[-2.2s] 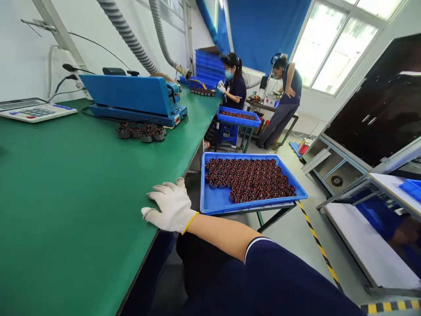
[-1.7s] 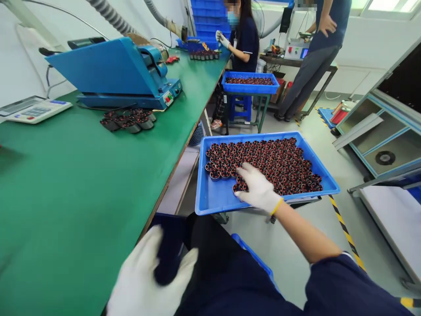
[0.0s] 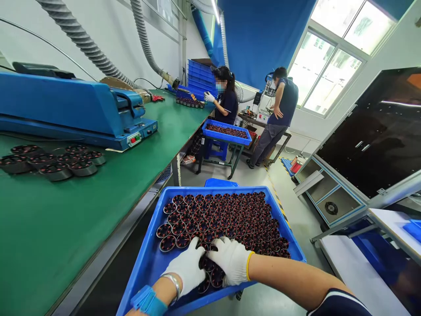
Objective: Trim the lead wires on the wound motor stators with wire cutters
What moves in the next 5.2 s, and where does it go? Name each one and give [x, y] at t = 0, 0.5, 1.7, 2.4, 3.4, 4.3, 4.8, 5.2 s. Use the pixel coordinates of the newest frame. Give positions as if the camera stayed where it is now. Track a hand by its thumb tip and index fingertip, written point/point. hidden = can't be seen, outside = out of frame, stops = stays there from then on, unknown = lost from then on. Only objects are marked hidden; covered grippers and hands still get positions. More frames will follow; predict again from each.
bunch of wound motor stators: [209, 270] [200, 269] [198, 265] [194, 264] [195, 262] [196, 263] [196, 260] [196, 264]
left hand: [199, 275]/[203, 255] [192, 292]/[193, 272] [197, 288]/[194, 273] unknown
right hand: [225, 282]/[208, 255] [208, 289]/[207, 252] [211, 278]/[204, 253] [205, 267]/[203, 253] [208, 273]/[206, 252] [207, 276]/[205, 251] [206, 281]/[205, 251] [207, 287]/[205, 253]

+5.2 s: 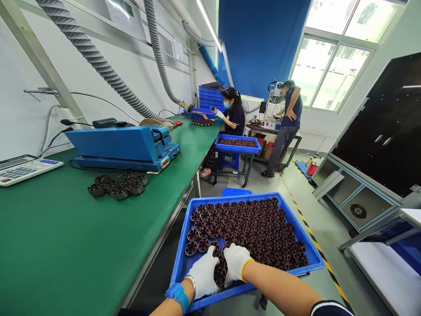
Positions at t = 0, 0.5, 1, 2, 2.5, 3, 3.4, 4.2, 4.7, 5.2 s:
bunch of wound motor stators: [220, 264] [223, 258] [225, 245] hidden hidden hidden hidden hidden hidden hidden
bunch of wound motor stators: [201, 235] [201, 235] [201, 235] [201, 235] [201, 235] [201, 235] [204, 237] [208, 239] [207, 250] [209, 244]
left hand: [222, 290]/[218, 271] [226, 285]/[219, 266] [229, 267]/[220, 252] unknown
right hand: [231, 285]/[227, 255] [234, 274]/[230, 250] [235, 253]/[232, 238] unknown

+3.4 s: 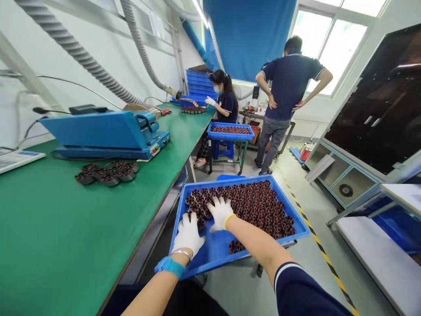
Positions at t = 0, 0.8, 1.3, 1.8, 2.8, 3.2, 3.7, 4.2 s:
bunch of wound motor stators: [200, 216] [204, 218] [204, 227] [206, 222] [205, 224] [206, 226] [208, 233] [206, 231]
left hand: [202, 235]/[195, 212] [201, 234]/[202, 214] [204, 239]/[201, 223] [209, 238]/[203, 220] [210, 246]/[202, 217] [209, 251]/[203, 220] [203, 255]/[204, 223] [209, 250]/[205, 223]
right hand: [210, 231]/[208, 203] [209, 236]/[207, 214] [211, 239]/[207, 221] [212, 237]/[207, 220] [209, 238]/[207, 222] [212, 238]/[208, 223] [218, 248]/[208, 224] [215, 241]/[210, 224]

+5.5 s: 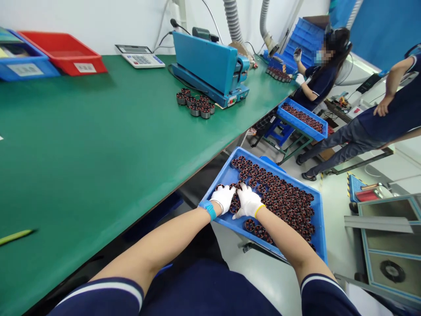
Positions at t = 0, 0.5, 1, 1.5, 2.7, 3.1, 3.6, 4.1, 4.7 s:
bunch of wound motor stators: [234, 197] [234, 196] [236, 195] [237, 195] [202, 184] outside hidden hidden hidden
green-handled wire cutters: [13, 238] [13, 238] [13, 238] [13, 238] [13, 238] [13, 238] [13, 238] outside [3, 212]
left hand: [233, 202]/[234, 190] [233, 205]/[234, 189] [235, 201]/[234, 188] [235, 198]/[233, 188] [193, 187]/[194, 173] unknown
right hand: [234, 218]/[237, 191] [234, 215]/[237, 192] [239, 211]/[238, 190] [237, 211]/[239, 187] [216, 187]/[210, 168] outside unknown

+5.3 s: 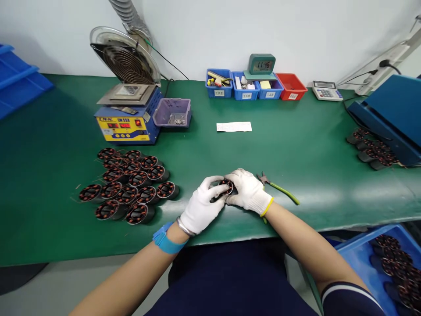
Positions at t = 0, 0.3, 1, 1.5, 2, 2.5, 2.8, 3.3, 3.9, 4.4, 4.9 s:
single copper-wound motor stator: [226, 189] [224, 193] [222, 193] [220, 196] stops
left hand: [223, 195]/[229, 189] [215, 201]/[216, 198] [229, 204]/[221, 175] [228, 198]/[220, 172] [230, 197]/[222, 172] [228, 196]/[223, 173] [229, 199]/[224, 172] [230, 199]/[223, 171] [228, 199]/[224, 172] [225, 201]/[225, 172] [219, 206]/[222, 172]
right hand: [223, 198]/[224, 182] [221, 205]/[223, 184] [225, 208]/[225, 181] [229, 218]/[230, 219] [237, 194]/[239, 199] [229, 190]/[230, 194] [233, 180]/[235, 185] [241, 185]/[245, 184] [229, 185]/[228, 188] [234, 181]/[235, 183] [233, 187]/[237, 190]

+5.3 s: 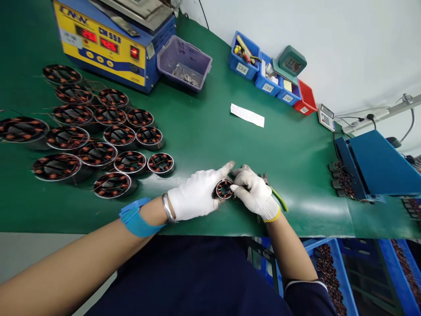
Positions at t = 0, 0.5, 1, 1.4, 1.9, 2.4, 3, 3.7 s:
single copper-wound motor stator: [225, 189] [225, 189] [222, 192] [226, 197] [226, 199] [227, 200] [228, 196] [228, 196]
left hand: [218, 196]/[230, 162] [218, 197]/[232, 166] [208, 188]/[208, 187] [228, 205]/[234, 192] [226, 201]/[229, 196] [227, 201]/[229, 195] [230, 189]/[225, 170] [230, 211]/[244, 174]
right hand: [232, 184]/[238, 190] [235, 198]/[240, 180] [233, 199]/[230, 191] [231, 199]/[229, 196] [243, 201]/[239, 203] [235, 199]/[235, 209] unknown

